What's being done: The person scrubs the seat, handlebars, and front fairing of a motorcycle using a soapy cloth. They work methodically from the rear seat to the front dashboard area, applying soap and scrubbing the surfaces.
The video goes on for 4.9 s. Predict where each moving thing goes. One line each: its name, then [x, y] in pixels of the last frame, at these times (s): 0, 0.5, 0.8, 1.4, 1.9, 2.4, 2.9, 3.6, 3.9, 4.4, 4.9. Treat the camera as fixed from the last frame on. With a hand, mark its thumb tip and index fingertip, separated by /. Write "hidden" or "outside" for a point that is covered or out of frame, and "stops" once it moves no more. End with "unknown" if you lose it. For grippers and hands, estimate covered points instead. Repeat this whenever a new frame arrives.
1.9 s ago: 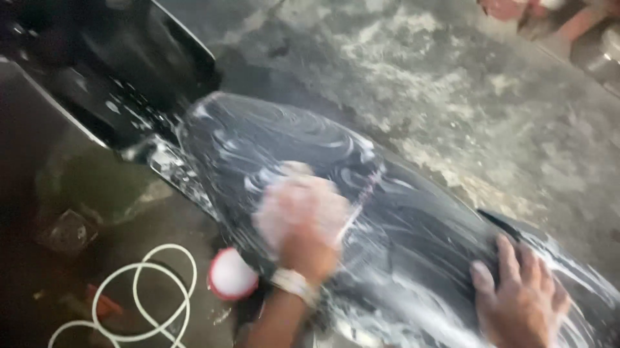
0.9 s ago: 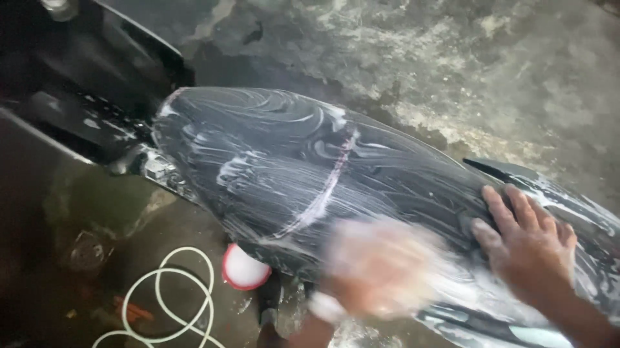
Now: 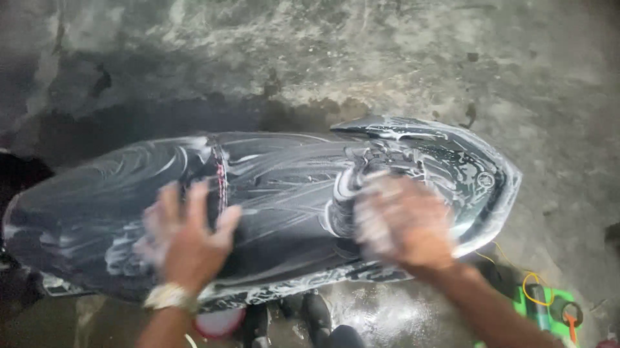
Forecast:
soapy white cloth: [392, 215] [362, 151] [158, 176] [398, 209] [407, 196] [392, 207] [335, 213] [270, 170] [397, 208] [348, 192] [324, 170]
left hand: [240, 211]/[209, 183] [205, 207]/[111, 180] [194, 227]/[127, 172] [201, 215]/[136, 142] [199, 216]/[139, 151] [193, 201]/[135, 148] [198, 195]/[139, 150] [178, 197]/[127, 167] [189, 196]/[142, 172] [194, 197]/[158, 177] [355, 189]/[347, 156]
right hand: [364, 232]/[379, 190] [330, 178]/[331, 135] [153, 192]/[157, 175] [336, 221]/[335, 201] [353, 221]/[358, 199] [359, 210]/[368, 189] [329, 193]/[352, 168] [264, 183]/[297, 165] [376, 196]/[407, 179] [324, 183]/[359, 160] [425, 175]/[439, 155]

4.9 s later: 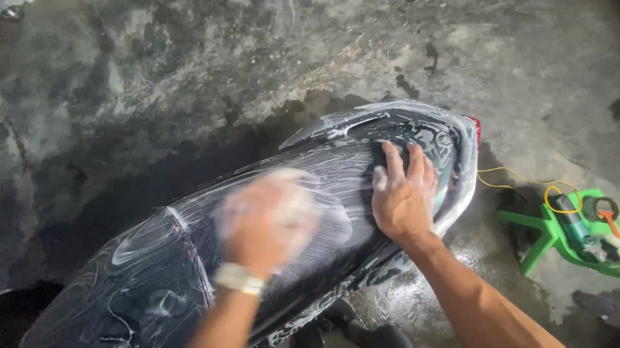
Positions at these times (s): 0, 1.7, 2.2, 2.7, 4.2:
soapy white cloth: [276, 211] outside outside outside [46, 318]
left hand: [315, 216]/[293, 187] outside outside outside [85, 307]/[59, 297]

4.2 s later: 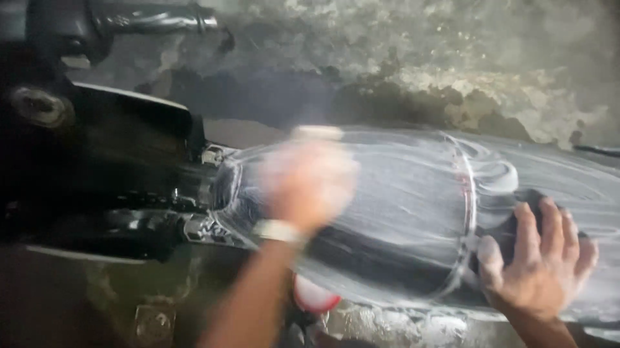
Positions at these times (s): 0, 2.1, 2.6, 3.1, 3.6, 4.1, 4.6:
soapy white cloth: [312, 169] [259, 159] [176, 164] outside outside outside outside
motorcycle handlebar with dashboard: [68, 24] [68, 24] [68, 24] [68, 24] outside outside outside
left hand: [347, 183]/[339, 159] [271, 148]/[270, 129] [206, 174]/[191, 156] outside outside outside outside
right hand: [492, 241]/[526, 208] [484, 221]/[515, 189] unknown

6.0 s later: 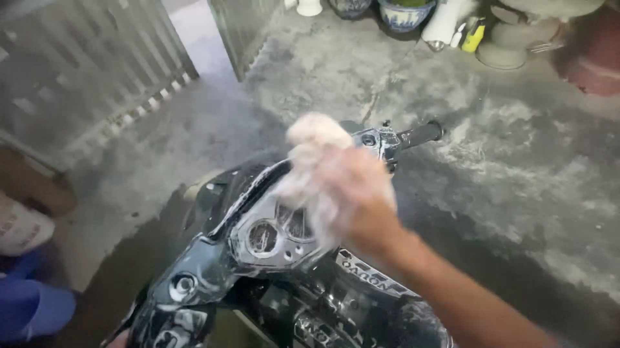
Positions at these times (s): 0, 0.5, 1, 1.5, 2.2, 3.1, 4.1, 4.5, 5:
soapy white cloth: [327, 174] [391, 123] [333, 134] [203, 202] [307, 164] [303, 200] [355, 151] [374, 137] [323, 177]
motorcycle handlebar with dashboard: hidden hidden [298, 192] [309, 191] [290, 204] [281, 200] [295, 195] [297, 192] [282, 200]
right hand: [321, 186]/[309, 172] [377, 144]/[402, 113] [314, 114]/[300, 99] [181, 225]/[211, 214] [308, 154]/[292, 180] [296, 222]/[282, 206] [350, 141]/[314, 139] [384, 114]/[383, 111] [287, 196]/[282, 153]

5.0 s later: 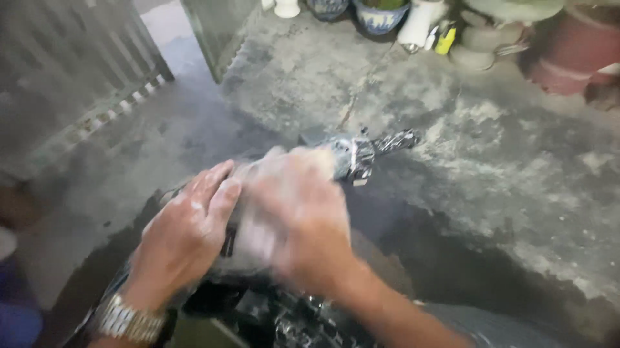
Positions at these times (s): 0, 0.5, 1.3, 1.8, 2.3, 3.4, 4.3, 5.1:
soapy white cloth: [283, 198] [285, 189] [363, 136] [314, 236] [258, 217] [262, 165] [277, 181] [273, 196]
motorcycle handlebar with dashboard: [247, 222] [258, 214] [268, 211] [274, 212] [254, 213] [250, 224] [253, 225] [242, 236]
left hand: [233, 188]/[229, 167] [239, 188]/[233, 163] [245, 181]/[241, 161] [245, 173]/[242, 158] [204, 173]/[226, 165] [10, 249]/[110, 223] [179, 296]/[158, 245] [180, 323]/[155, 260]
right hand: [246, 220]/[240, 177] [284, 176]/[290, 169] [360, 114]/[357, 122] [326, 228]/[349, 199] [255, 222]/[263, 191] [218, 186]/[227, 201] [271, 171]/[277, 152] [274, 205]/[268, 179]

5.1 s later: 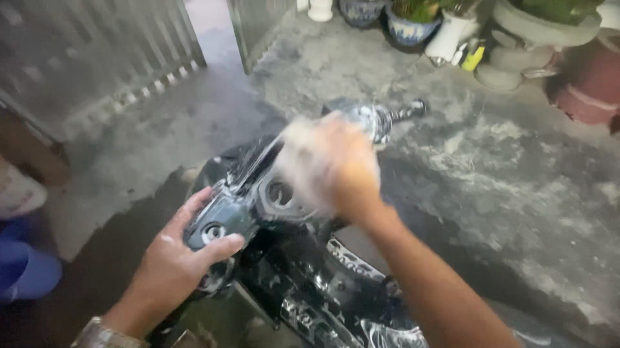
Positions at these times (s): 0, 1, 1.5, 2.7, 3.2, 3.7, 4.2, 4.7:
soapy white cloth: [320, 159] [183, 241] [187, 213] [190, 158] [168, 182] [175, 200] [168, 176] [233, 115]
motorcycle handlebar with dashboard: [295, 184] [209, 247] [216, 236] [276, 210] [268, 204] [291, 210] [286, 217] [300, 218]
left hand: [238, 246]/[217, 197] outside/[232, 318] [106, 284]/[118, 228] [188, 168]/[181, 147] [173, 180]/[181, 169] [171, 223]/[184, 211] [171, 190]/[179, 164] [244, 142]/[252, 124]
right hand: [319, 168]/[318, 144] [164, 242]/[173, 212] [156, 220]/[183, 182] [266, 191]/[292, 161] [264, 188]/[292, 161] [283, 239]/[310, 221] [291, 259]/[305, 236] [299, 248]/[302, 260]

